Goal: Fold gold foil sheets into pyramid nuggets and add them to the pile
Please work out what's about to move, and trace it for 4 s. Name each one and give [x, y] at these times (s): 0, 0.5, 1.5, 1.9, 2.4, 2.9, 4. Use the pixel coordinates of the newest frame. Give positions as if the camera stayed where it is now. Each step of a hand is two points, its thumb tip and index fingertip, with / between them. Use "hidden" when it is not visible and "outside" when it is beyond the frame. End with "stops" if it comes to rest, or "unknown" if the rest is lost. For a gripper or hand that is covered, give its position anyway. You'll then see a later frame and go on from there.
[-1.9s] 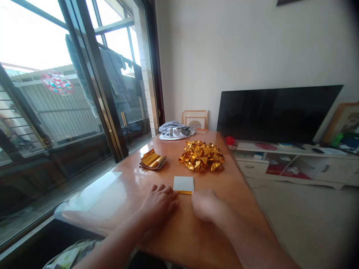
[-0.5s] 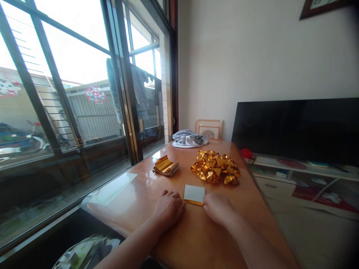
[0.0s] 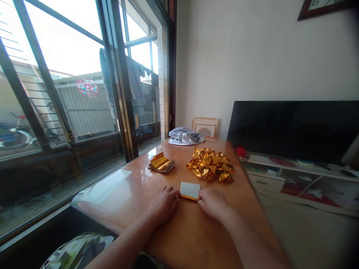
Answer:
left hand: [179, 198]/[181, 199] [177, 198]/[181, 188] [180, 198]/[184, 196] [180, 198]/[182, 199] [178, 196]/[179, 198] [179, 198]/[183, 197] [183, 192]/[182, 194]
right hand: [201, 201]/[201, 201] [199, 193]/[200, 197] [187, 196]/[187, 198] [190, 195]/[189, 198] [202, 189]/[201, 192] [187, 197]/[188, 201] [194, 190]/[194, 194]

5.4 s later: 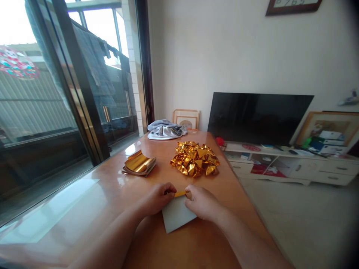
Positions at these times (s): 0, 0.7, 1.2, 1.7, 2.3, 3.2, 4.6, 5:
gold foil sheet with white backing: [178, 211] [178, 213] [177, 215] [176, 214] [177, 214] [176, 214] [177, 200] [174, 200]
left hand: [175, 195]/[177, 196] [176, 194]/[178, 197] [165, 190]/[168, 190] [163, 204]/[173, 206] [164, 210]/[170, 215] [168, 218]/[172, 207] [174, 200]/[168, 209] [173, 201]/[170, 206]
right hand: [187, 202]/[187, 198] [187, 200]/[186, 204] [186, 203]/[184, 207] [187, 204]/[183, 207] [189, 210]/[187, 209] [195, 224]/[193, 216] [188, 190]/[191, 192] [177, 216]/[176, 209]

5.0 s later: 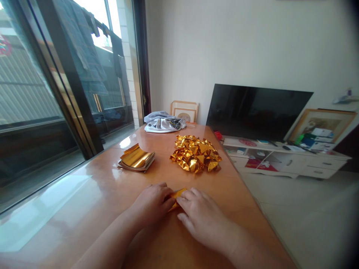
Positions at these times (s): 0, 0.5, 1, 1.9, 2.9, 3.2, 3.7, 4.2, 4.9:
left hand: [175, 199]/[172, 204] [167, 202]/[171, 199] [166, 200]/[170, 199] [163, 202]/[169, 201] [163, 203]/[167, 206] [161, 203]/[166, 203] [161, 202]/[164, 202] [168, 199]/[173, 204] [170, 203]/[177, 210]
right hand: [180, 216]/[178, 208] [176, 232]/[179, 205] [175, 230]/[179, 203] [176, 228]/[180, 202] [177, 229]/[179, 203] [176, 230]/[179, 202] [176, 229]/[177, 203] [175, 229]/[177, 203] [183, 230]/[182, 200]

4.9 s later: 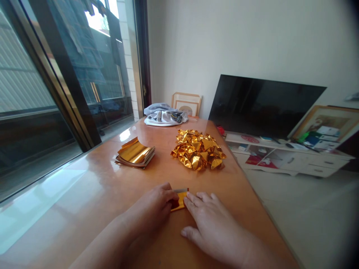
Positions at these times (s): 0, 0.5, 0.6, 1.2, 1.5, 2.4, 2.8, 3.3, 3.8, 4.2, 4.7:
left hand: [171, 203]/[178, 210] [174, 205]/[183, 206] [173, 205]/[183, 207] [176, 205]/[182, 207] [175, 206]/[181, 208] [168, 206]/[175, 212] [166, 206]/[176, 210] [168, 206]/[180, 207] [166, 213]/[178, 211] stops

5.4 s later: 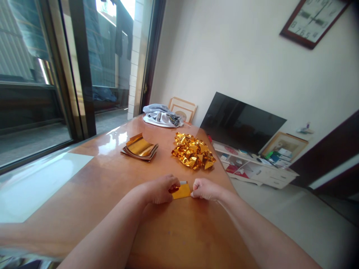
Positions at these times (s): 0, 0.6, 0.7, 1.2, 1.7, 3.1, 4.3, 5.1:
gold foil sheet with white backing: [181, 191] [180, 191] [177, 192] [173, 192] [172, 192] [173, 190] [173, 188] [177, 187]
left hand: [168, 199]/[178, 192] [169, 198]/[176, 194] [169, 198]/[175, 194] [166, 197]/[175, 191] [164, 196]/[171, 193] [169, 189]/[169, 192] [167, 186]/[165, 189] [168, 186]/[164, 188]
right hand: [194, 198]/[196, 195] [188, 187]/[187, 189] [184, 188]/[182, 190] [178, 194]/[180, 190] [177, 200]/[177, 194] [173, 199]/[175, 197] [179, 192]/[176, 193] [179, 200]/[175, 197]

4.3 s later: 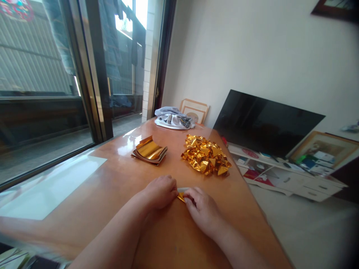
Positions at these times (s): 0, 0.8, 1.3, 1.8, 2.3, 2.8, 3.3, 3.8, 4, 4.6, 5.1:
gold foil sheet with white backing: [182, 194] [186, 193] [186, 194] [185, 194] [186, 193] [191, 193] [192, 195] [193, 195] [192, 195] [189, 195] [188, 194]
left hand: [176, 192]/[174, 195] [177, 192]/[173, 193] [176, 191]/[173, 191] [173, 187]/[173, 190] [178, 191]/[178, 190] [179, 197]/[185, 199] [179, 197]/[185, 199] [186, 200]/[185, 198] [181, 199]/[184, 197] [173, 194]/[179, 193] [169, 192]/[176, 186]
right hand: [189, 199]/[185, 200] [189, 209]/[183, 205] [189, 210]/[184, 206] [189, 210]/[184, 206] [189, 209]/[184, 204] [189, 211]/[183, 204] [193, 215]/[188, 212] [195, 214]/[192, 216] stops

